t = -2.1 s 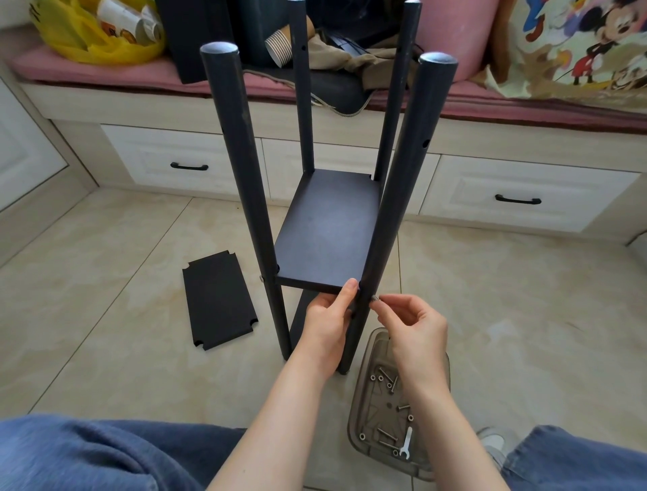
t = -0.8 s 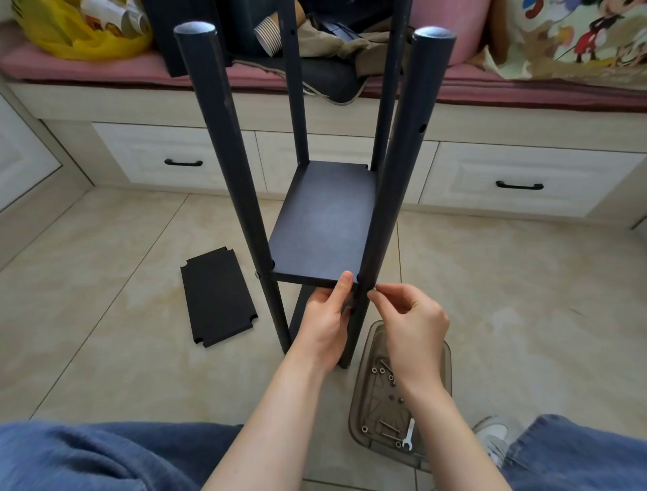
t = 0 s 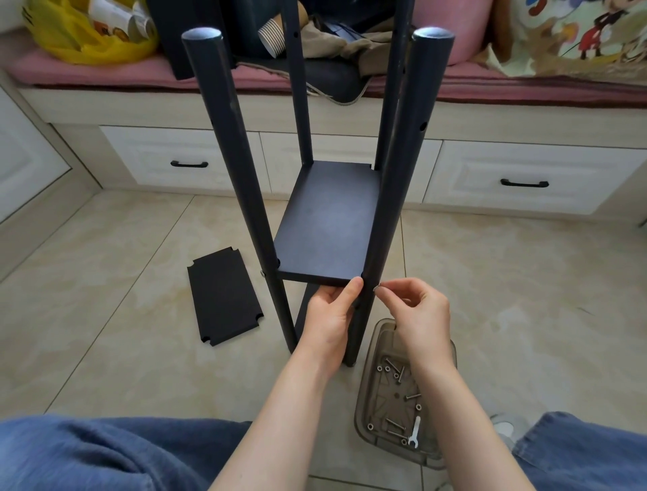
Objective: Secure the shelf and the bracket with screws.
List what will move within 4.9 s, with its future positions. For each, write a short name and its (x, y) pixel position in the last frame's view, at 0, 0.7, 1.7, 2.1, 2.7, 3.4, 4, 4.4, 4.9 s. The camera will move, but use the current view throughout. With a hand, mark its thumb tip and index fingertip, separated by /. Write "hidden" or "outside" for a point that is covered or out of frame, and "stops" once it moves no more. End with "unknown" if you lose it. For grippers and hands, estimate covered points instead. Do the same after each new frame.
black metal shelf rack: (328, 224) (331, 222) (344, 223) (346, 222) (347, 219) (321, 212) (256, 202) (231, 208) (233, 251)
small silver nut: (379, 368) (379, 368) (379, 368) (386, 353) (398, 327) (360, 281) hidden hidden hidden
left hand: (359, 276)/(363, 269) (375, 285)/(364, 263) (370, 286)/(357, 274) (372, 286)/(360, 270) (376, 285)/(367, 262) (354, 282)/(356, 222) (282, 256)/(291, 202) (253, 244)/(247, 199) (240, 292)/(226, 260)
right hand: (378, 285)/(380, 284) (380, 284)/(377, 280) (386, 366)/(381, 363) (390, 375)/(384, 365) (399, 330)/(397, 327) (363, 277)/(358, 280) (296, 252)/(292, 261) (288, 252)/(287, 258) (281, 270)/(283, 273)

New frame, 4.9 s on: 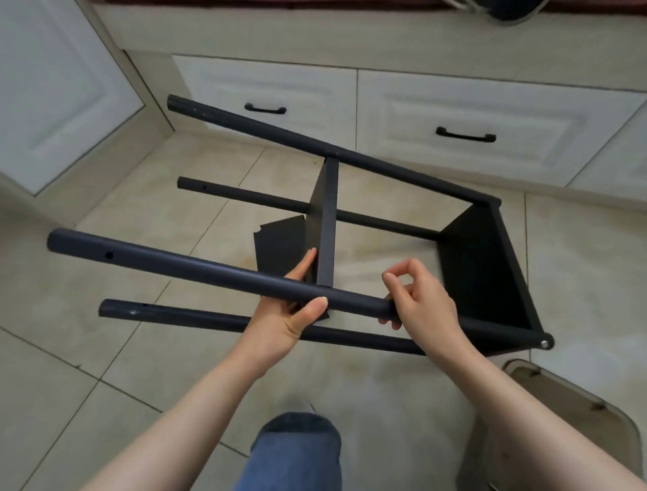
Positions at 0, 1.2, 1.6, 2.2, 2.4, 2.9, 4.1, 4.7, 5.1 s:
black metal shelf rack: (323, 238) (319, 272) (320, 274) (323, 275) (322, 274) (318, 279) stops
small silver nut: hidden (374, 306) (372, 314) (341, 332) hidden hidden hidden hidden hidden
left hand: (330, 300)/(313, 249) (320, 348)/(326, 353) (321, 352)/(302, 336) (328, 355)/(335, 310) (330, 359)/(338, 311) (328, 371)/(334, 321) stops
right hand: (385, 273)/(387, 278) (375, 308)/(381, 310) (373, 316)/(378, 319) (343, 332)/(339, 333) (328, 333)/(327, 335) (325, 348)/(320, 347) (326, 355)/(329, 355) (325, 356)/(328, 356) (321, 358)/(326, 361)

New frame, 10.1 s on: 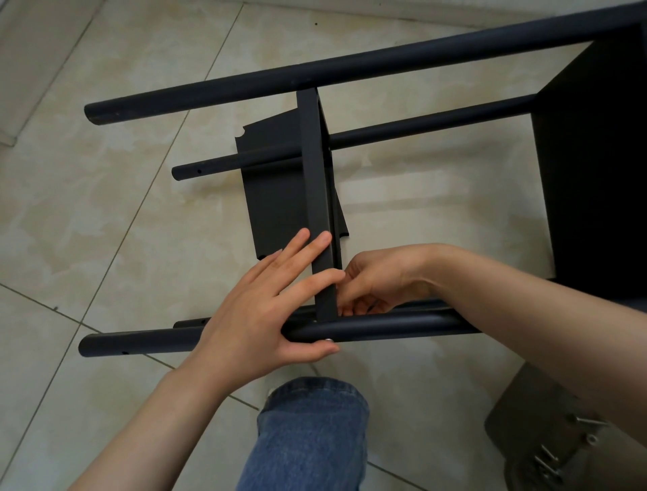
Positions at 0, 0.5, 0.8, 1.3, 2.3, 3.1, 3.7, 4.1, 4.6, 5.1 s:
black metal shelf rack: (321, 208) (321, 208) (323, 207) (324, 221) (328, 214) (315, 20) hidden hidden hidden hidden
silver screw: hidden hidden (327, 388) outside stops
left hand: (340, 342)/(344, 269) (338, 343)/(343, 262) (339, 335)/(338, 256) (275, 352)/(291, 328) (228, 310)/(232, 299) unknown
right hand: (332, 311)/(337, 318) (334, 309)/(334, 317) (346, 299)/(352, 320) (383, 323)/(359, 306) (417, 301)/(378, 286) (452, 229)/(434, 190) (425, 311)/(426, 241) unknown

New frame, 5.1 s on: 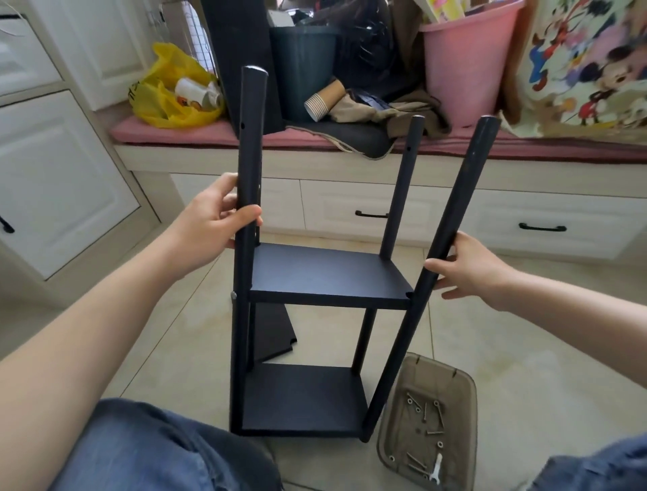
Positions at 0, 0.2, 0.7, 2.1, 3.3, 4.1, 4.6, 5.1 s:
black metal shelf rack: (323, 278) (344, 278) (403, 274) (405, 284) (386, 282) stops
left hand: (258, 205)/(262, 185) (276, 205)/(282, 188) (324, 210)/(324, 197) (370, 314)/(359, 317) (443, 346)/(440, 295) (455, 345)/(433, 302) stops
right hand: (422, 259)/(430, 250) (445, 266)/(456, 255) (500, 269)/(510, 250) (487, 292)/(479, 281) (476, 287)/(474, 278) (527, 366)/(523, 363) (479, 451)/(480, 454) (485, 463)/(486, 455)

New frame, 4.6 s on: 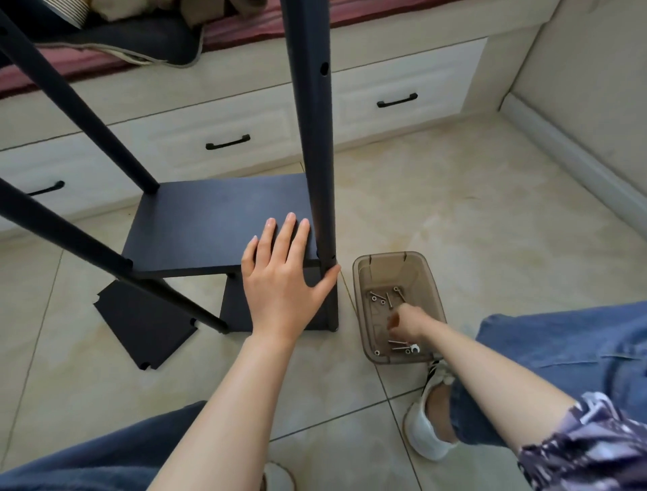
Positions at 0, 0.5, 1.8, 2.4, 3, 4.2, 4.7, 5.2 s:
silver screw: hidden hidden (344, 271) (337, 265) (329, 263) (320, 246) stops
left hand: (330, 259)/(298, 221) (328, 259)/(297, 227) (331, 261)/(295, 223) (331, 267)/(299, 229) (320, 283)/(318, 277) (315, 251)/(324, 244) (311, 249)/(324, 247) (311, 246)/(324, 248)
right hand: (391, 333)/(394, 333) (400, 336)/(400, 328) (349, 278)/(353, 281) (342, 270)/(344, 274) (331, 263)/(337, 264) (328, 262)/(341, 262) (341, 258)/(322, 239) (337, 258)/(326, 239)

